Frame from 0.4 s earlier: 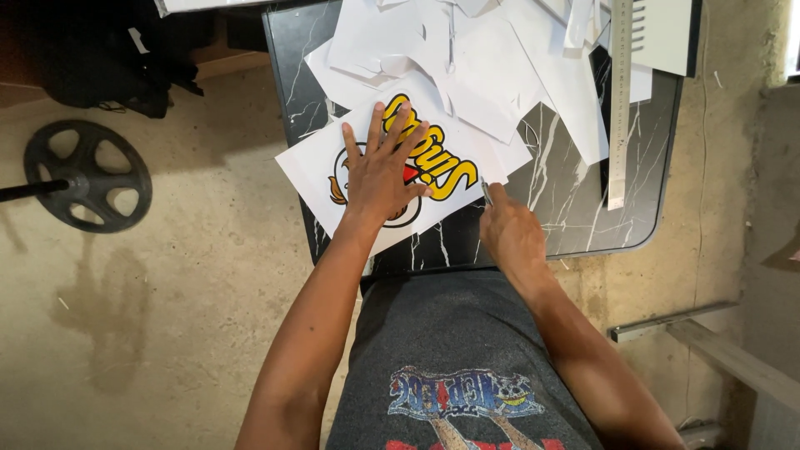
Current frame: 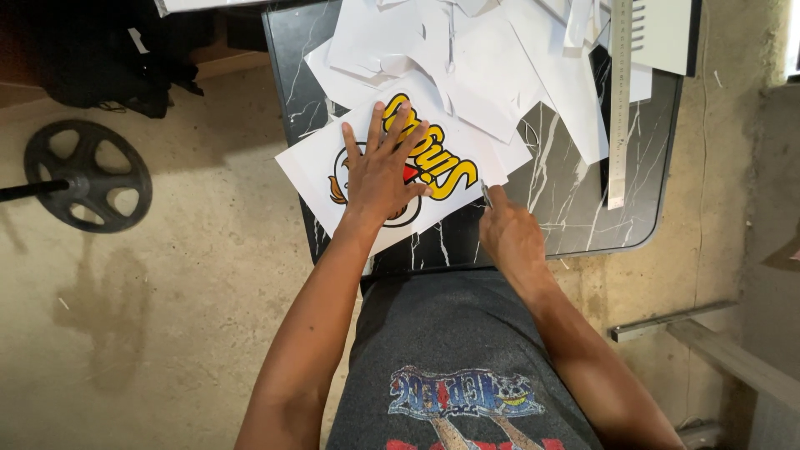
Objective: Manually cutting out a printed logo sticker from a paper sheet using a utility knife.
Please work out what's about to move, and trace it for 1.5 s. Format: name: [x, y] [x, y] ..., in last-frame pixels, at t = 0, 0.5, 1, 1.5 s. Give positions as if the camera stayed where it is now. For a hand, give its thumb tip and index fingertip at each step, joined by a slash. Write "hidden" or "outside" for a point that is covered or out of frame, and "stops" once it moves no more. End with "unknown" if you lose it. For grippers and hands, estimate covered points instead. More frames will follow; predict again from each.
paper sheet with yellow Singles mascot logo: [390, 169] [389, 165] [392, 186] [327, 212]
yellow and black utility knife: [491, 204] [513, 199] [513, 216] [542, 206]
left hand: [429, 199]/[427, 123] [429, 197]/[429, 123] [371, 160]/[343, 118] [238, 202]/[253, 205]
right hand: [490, 210]/[491, 202] [507, 204]/[518, 184] [508, 198]/[513, 181] [543, 184]/[542, 167]

